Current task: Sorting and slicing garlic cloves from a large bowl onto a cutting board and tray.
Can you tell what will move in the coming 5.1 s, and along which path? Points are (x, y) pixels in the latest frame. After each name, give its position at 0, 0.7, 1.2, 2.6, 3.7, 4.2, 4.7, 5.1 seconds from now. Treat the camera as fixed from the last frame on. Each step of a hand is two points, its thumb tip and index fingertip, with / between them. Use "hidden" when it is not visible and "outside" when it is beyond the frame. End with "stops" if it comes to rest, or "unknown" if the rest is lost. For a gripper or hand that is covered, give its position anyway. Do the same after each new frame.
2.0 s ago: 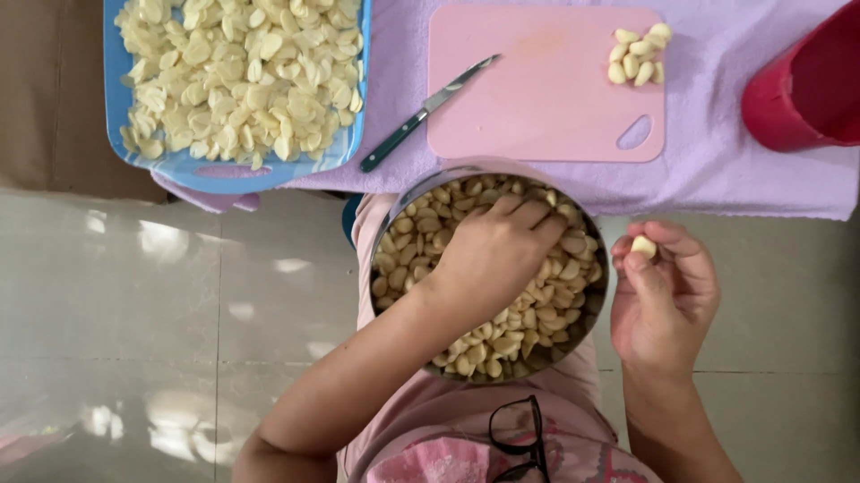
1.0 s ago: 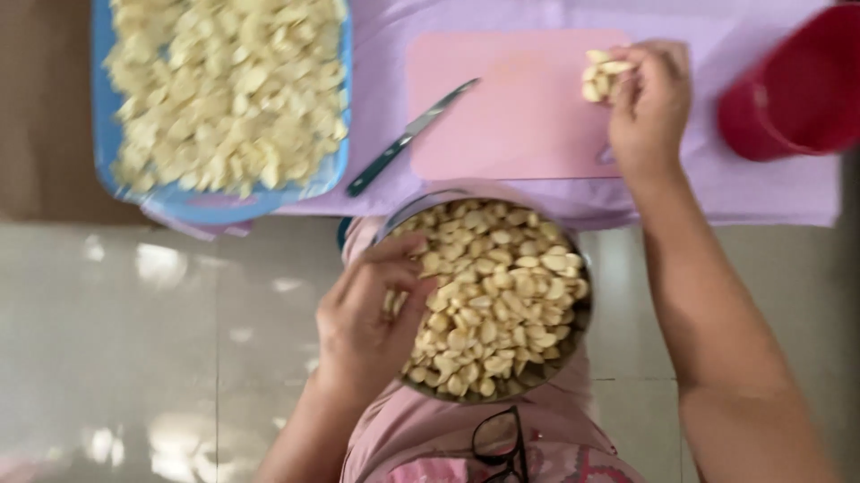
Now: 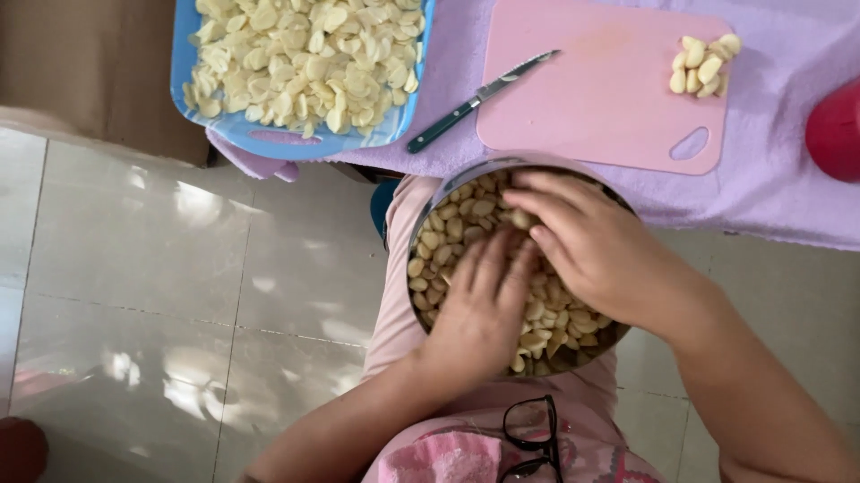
peeled garlic clove: hidden hidden hidden hidden (635, 280) (687, 271) (675, 291) (670, 298)
left hand: (508, 303)/(528, 248) (466, 270)/(470, 219) (491, 219)/(475, 199) (537, 318)/(559, 288) (533, 333)/(548, 323) (541, 322)/(571, 321) (525, 248)/(538, 234) (587, 317)/(591, 295)
right hand: (535, 234)/(511, 202) (526, 314)/(504, 269) (531, 225)/(546, 219) (577, 306)/(580, 270) (640, 299)/(661, 248) (702, 282)/(696, 246) (655, 303)/(647, 278) (607, 312)/(611, 290)

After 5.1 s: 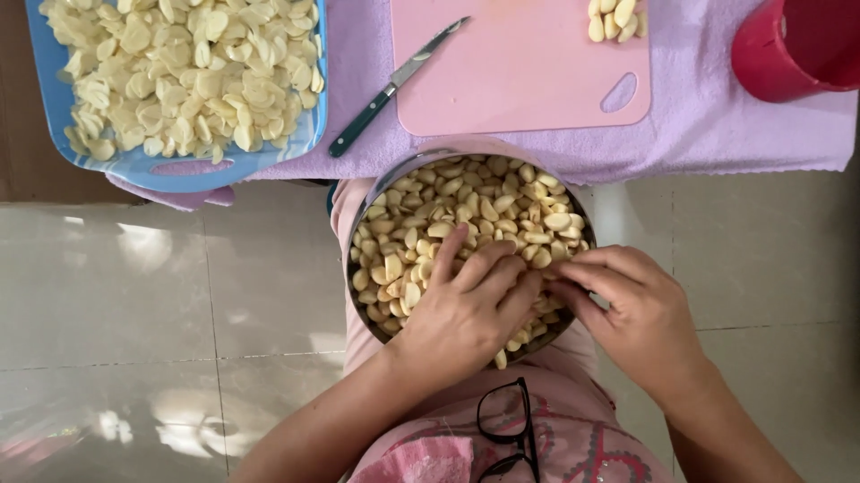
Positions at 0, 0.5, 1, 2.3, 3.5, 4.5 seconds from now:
peeled garlic clove: (613, 262) (606, 274) (564, 277) hidden hidden hidden
peeled garlic clove: hidden (568, 276) (534, 276) outside hidden hidden
left hand: (533, 299)/(532, 277) (487, 254)/(493, 256) (524, 291)/(518, 279) (445, 280)/(453, 273) (452, 332)/(412, 273) (435, 236)/(445, 173)
right hand: (555, 287)/(555, 265) (580, 282)/(574, 262) (539, 297)/(546, 254) outside (633, 185)/(624, 161) (535, 227)/(526, 202)

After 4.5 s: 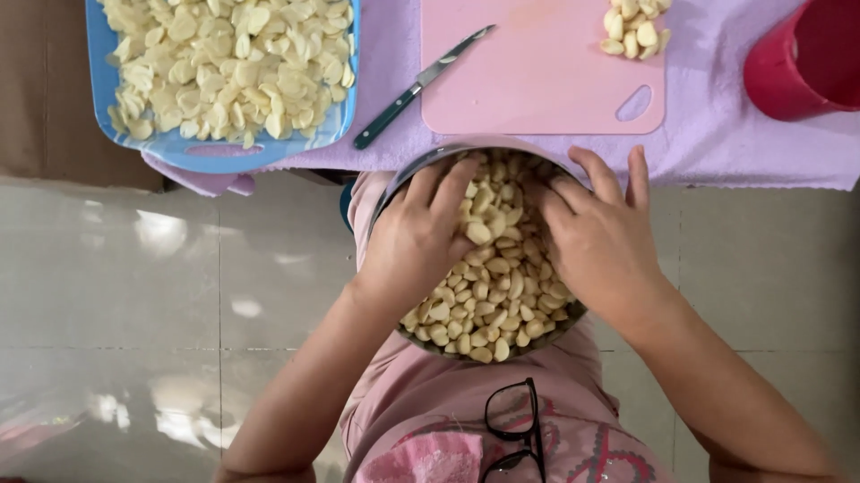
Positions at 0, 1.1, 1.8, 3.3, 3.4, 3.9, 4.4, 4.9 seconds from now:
peeled garlic clove: hidden (558, 228) (546, 251) hidden hidden (583, 223) hidden hidden
peeled garlic clove: hidden hidden hidden (506, 235) (506, 238) (598, 196) (666, 2) (660, 0)
left hand: (453, 228)/(469, 165) (434, 203)/(446, 188) (522, 251)/(514, 260) (440, 224)/(438, 231) (449, 223)/(450, 229) (445, 219)/(445, 223) (435, 251)/(445, 251) (417, 247)/(422, 242)
right hand: (550, 225)/(542, 201) (567, 234)/(559, 205) (553, 261)/(545, 222) (525, 258)/(522, 239) (526, 257)/(518, 241) (600, 207)/(584, 179) (666, 10)/outside (679, 23)/outside

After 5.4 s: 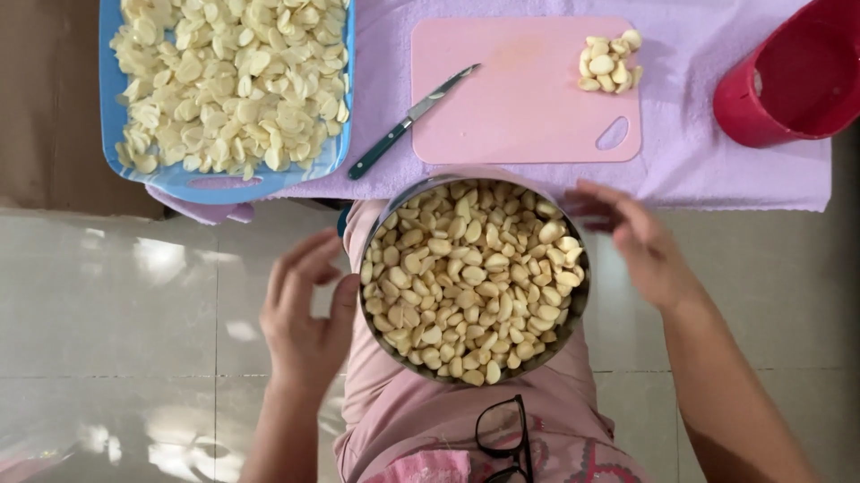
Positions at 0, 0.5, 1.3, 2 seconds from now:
peeled garlic clove: hidden hidden (497, 267) (630, 124)
left hand: (350, 277)/(342, 245) (369, 345)/(338, 254) (370, 316)/(334, 254) (369, 320)/(340, 257)
right hand: (619, 233)/(576, 184) (558, 280)/(570, 199) (498, 272)/(484, 255) (642, 116)/(649, 101)

